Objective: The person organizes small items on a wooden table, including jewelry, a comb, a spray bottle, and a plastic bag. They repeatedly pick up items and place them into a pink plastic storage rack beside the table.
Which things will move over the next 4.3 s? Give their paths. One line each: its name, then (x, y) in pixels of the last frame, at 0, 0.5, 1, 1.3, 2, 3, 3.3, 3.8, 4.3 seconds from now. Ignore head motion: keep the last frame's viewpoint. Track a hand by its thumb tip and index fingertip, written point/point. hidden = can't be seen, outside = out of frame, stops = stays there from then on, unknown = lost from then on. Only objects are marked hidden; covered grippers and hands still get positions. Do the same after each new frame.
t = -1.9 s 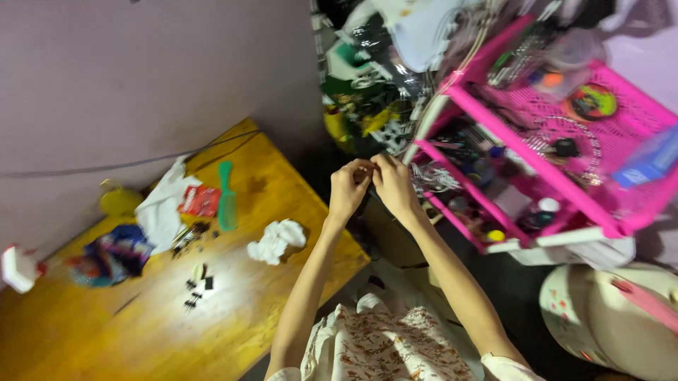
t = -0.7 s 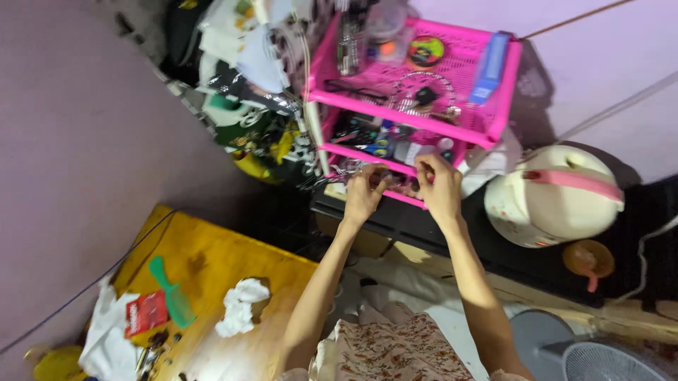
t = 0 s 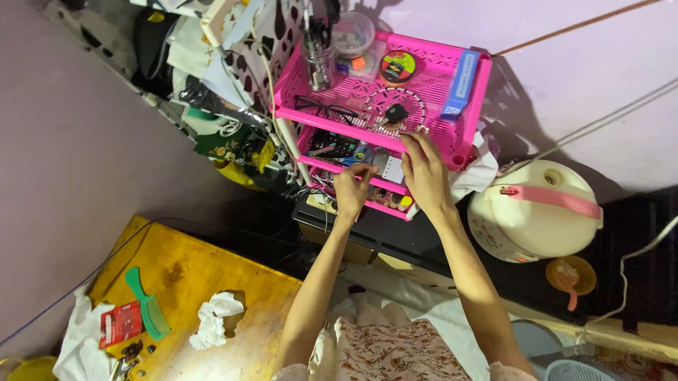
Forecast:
white plastic bag: (83, 341) (83, 341) (83, 341) (83, 341) (83, 341) (107, 359) (127, 352) (141, 349) (169, 351)
left hand: (378, 168)/(377, 170) (297, 189)/(303, 194) (208, 264)/(200, 262) (182, 340)/(164, 325) (146, 372)/(140, 366) (107, 366)/(63, 368) (104, 366)/(113, 367) (115, 368)/(98, 369) (173, 353)/(173, 354)
right hand: (404, 152)/(400, 139) (333, 178)/(325, 171) (215, 259)/(206, 257) (173, 319)/(162, 322) (152, 324)/(144, 327) (110, 354)/(97, 346) (98, 340)/(94, 337) (151, 351)/(152, 343) (176, 351)/(173, 346)

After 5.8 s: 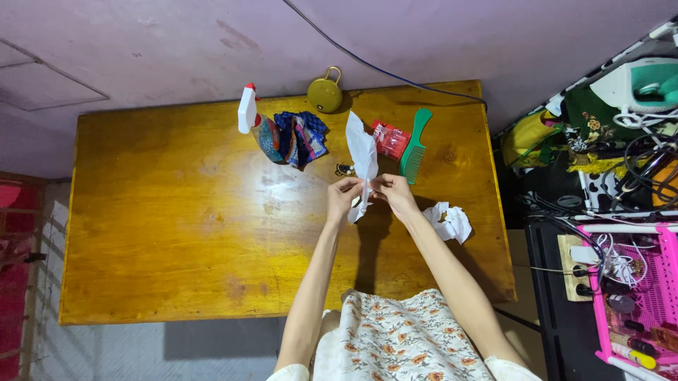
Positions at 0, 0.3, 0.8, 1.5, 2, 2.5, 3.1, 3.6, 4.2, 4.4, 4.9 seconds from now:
white plastic bag: (362, 157) (362, 157) (364, 163) (364, 156) (367, 156) (367, 155) (365, 153) (364, 163) (361, 186) stops
left hand: (367, 185)/(365, 181) (364, 182)/(365, 179) (368, 182)/(367, 182) (366, 179)/(365, 178) (368, 178)/(366, 175) (369, 176)/(367, 173) (372, 179)/(368, 178) (343, 171)/(344, 174) (334, 178)/(335, 171) (332, 176)/(328, 173) (327, 184)/(342, 179)
right hand: (371, 184)/(370, 180) (375, 175)/(374, 173) (375, 177)/(372, 177) (371, 181)/(371, 177) (370, 177)/(372, 174) (370, 178)/(378, 180) (366, 190)/(371, 184) (391, 168)/(397, 170) (385, 171)/(392, 167) (389, 188)/(385, 176) (394, 177)/(386, 166)

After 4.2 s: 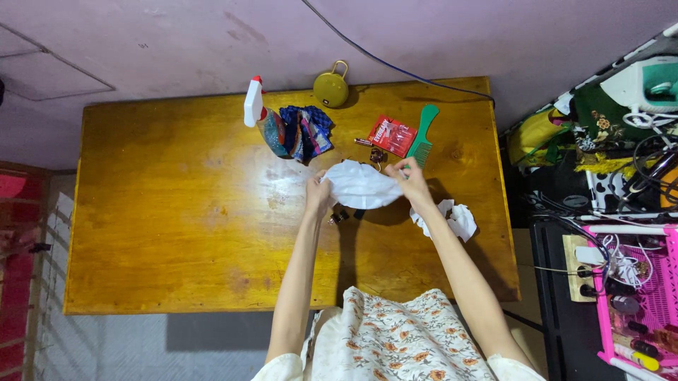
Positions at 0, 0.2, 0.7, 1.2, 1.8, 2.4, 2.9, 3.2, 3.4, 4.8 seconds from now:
white plastic bag: (362, 185) (366, 181) (364, 175) (356, 153) (339, 116) (346, 123) (349, 135) (363, 137) (372, 123) (364, 111)
red Eveready battery pack: (392, 137) (392, 137) (392, 137) (383, 141) (390, 137) (388, 137) (386, 139) (377, 155) (373, 141) (369, 125)
small loose battery: (362, 142) (362, 142) (362, 142) (362, 142) (362, 142) hidden hidden hidden hidden (357, 157)
left hand: (336, 177)/(336, 170) (333, 175)/(330, 173) (328, 184)/(343, 178) (354, 194)/(339, 168) (328, 173)/(309, 153) (337, 171)/(318, 153) (348, 173)/(328, 149) (355, 182)/(352, 144) (357, 169)/(355, 133) (334, 164)/(333, 152)
right hand: (386, 170)/(393, 166) (391, 187)/(387, 175) (396, 176)/(388, 165) (383, 144)/(393, 126) (398, 132)/(400, 131) (390, 166)/(400, 141) (384, 162)/(398, 148) (367, 165)/(378, 156) (369, 144)/(385, 138) (362, 167)/(358, 161)

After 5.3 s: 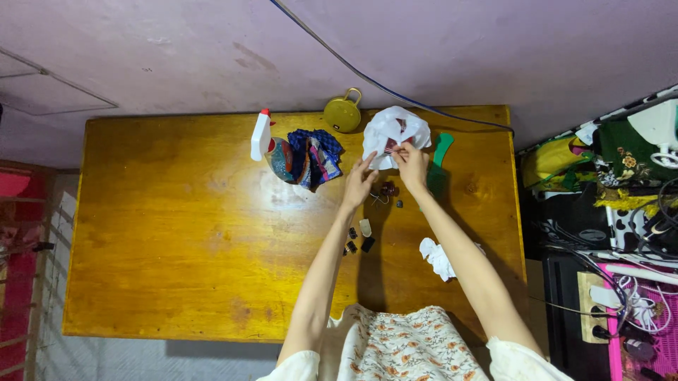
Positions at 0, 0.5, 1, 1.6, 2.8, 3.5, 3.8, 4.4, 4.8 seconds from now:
white cotton swab: (377, 198) (377, 198) (377, 198) (387, 182) hidden hidden hidden hidden hidden
left hand: (378, 170)/(376, 150) (360, 170)/(353, 160) (360, 185)/(359, 170) (363, 184)/(366, 175) (362, 188)/(366, 182) (362, 190)/(366, 184) (362, 190)/(366, 183) (362, 185)/(363, 169) (364, 188)/(364, 163)
right hand: (393, 155)/(393, 148) (392, 177)/(389, 174) (394, 197)/(394, 196) (393, 172)/(394, 168) (390, 167)/(390, 163) (380, 185)/(380, 179) (376, 196)/(377, 184) (384, 200)/(382, 195) (384, 160)/(391, 146)

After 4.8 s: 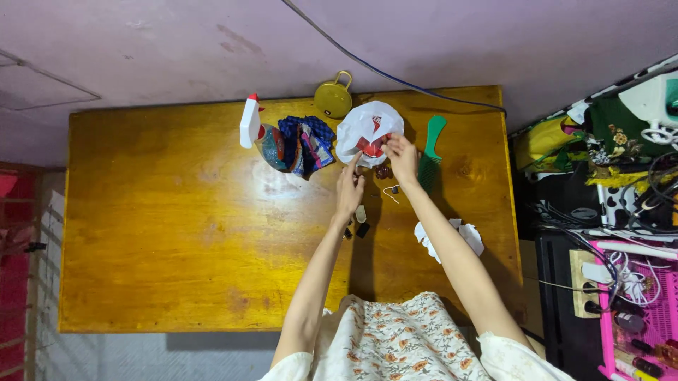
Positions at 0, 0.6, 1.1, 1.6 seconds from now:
dark brown beaded trinket: (383, 170) (385, 171) (381, 127) (385, 130)
right hand: (382, 149)/(388, 135) (379, 174)/(381, 166) (381, 136)/(388, 123) (390, 184)/(394, 178)

